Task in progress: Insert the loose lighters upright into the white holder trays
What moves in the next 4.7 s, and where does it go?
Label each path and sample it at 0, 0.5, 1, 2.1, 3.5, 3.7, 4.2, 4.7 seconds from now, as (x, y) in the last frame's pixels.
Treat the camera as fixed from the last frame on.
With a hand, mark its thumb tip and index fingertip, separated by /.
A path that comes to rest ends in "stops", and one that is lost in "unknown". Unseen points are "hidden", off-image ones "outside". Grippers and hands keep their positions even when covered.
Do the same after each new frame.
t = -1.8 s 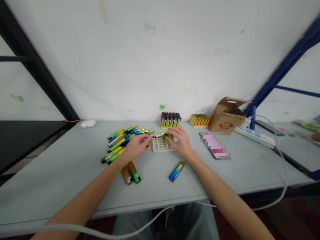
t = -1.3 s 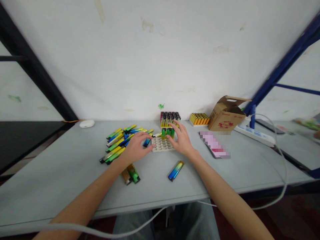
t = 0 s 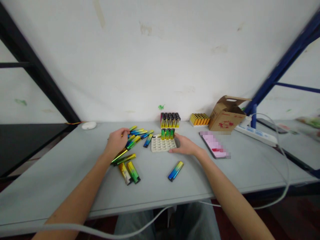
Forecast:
green and yellow lighter: (126, 159) (126, 159) (126, 159) (146, 140) (144, 138) (142, 136) (141, 137) (139, 137)
left hand: (126, 132)/(131, 132) (132, 136)/(131, 139) (135, 153)/(133, 155) (146, 134)/(141, 135) (149, 140)/(150, 136) (144, 141)/(147, 138) (139, 130)/(148, 135) (138, 127)/(143, 141)

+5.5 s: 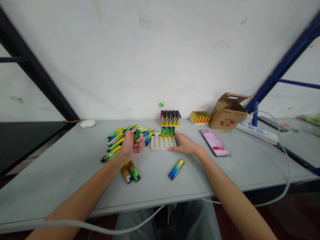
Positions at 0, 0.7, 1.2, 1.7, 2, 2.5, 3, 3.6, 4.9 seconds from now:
green and yellow lighter: (137, 136) (139, 137) (140, 137) (145, 137) (147, 138) (156, 140) (158, 133) (152, 134) (153, 131)
left hand: (137, 127)/(137, 141) (140, 130)/(140, 142) (141, 129)/(143, 142) (150, 132)/(148, 136) (154, 136)/(153, 138) (160, 147)/(161, 146) (153, 139)/(151, 135) (138, 133)/(141, 133) (139, 142)/(136, 142)
right hand: (169, 150)/(170, 134) (169, 150)/(169, 134) (169, 150)/(169, 134) (170, 139)/(174, 126) (181, 127)/(179, 124) (160, 141)/(158, 137) (162, 131)/(161, 128) (156, 133)/(154, 131) (172, 127)/(170, 125)

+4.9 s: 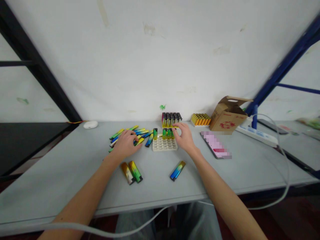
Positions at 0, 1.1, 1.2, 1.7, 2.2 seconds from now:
green and yellow lighter: (138, 142) (153, 136) (153, 134) (146, 136) (149, 136)
left hand: (140, 144)/(137, 144) (151, 138)/(156, 135) (151, 137)/(154, 135) (149, 131)/(149, 134) (151, 134)/(152, 137)
right hand: (173, 129)/(171, 127) (157, 141)/(153, 138) (158, 140)/(154, 138) (158, 140)/(156, 144) (161, 139)/(158, 142)

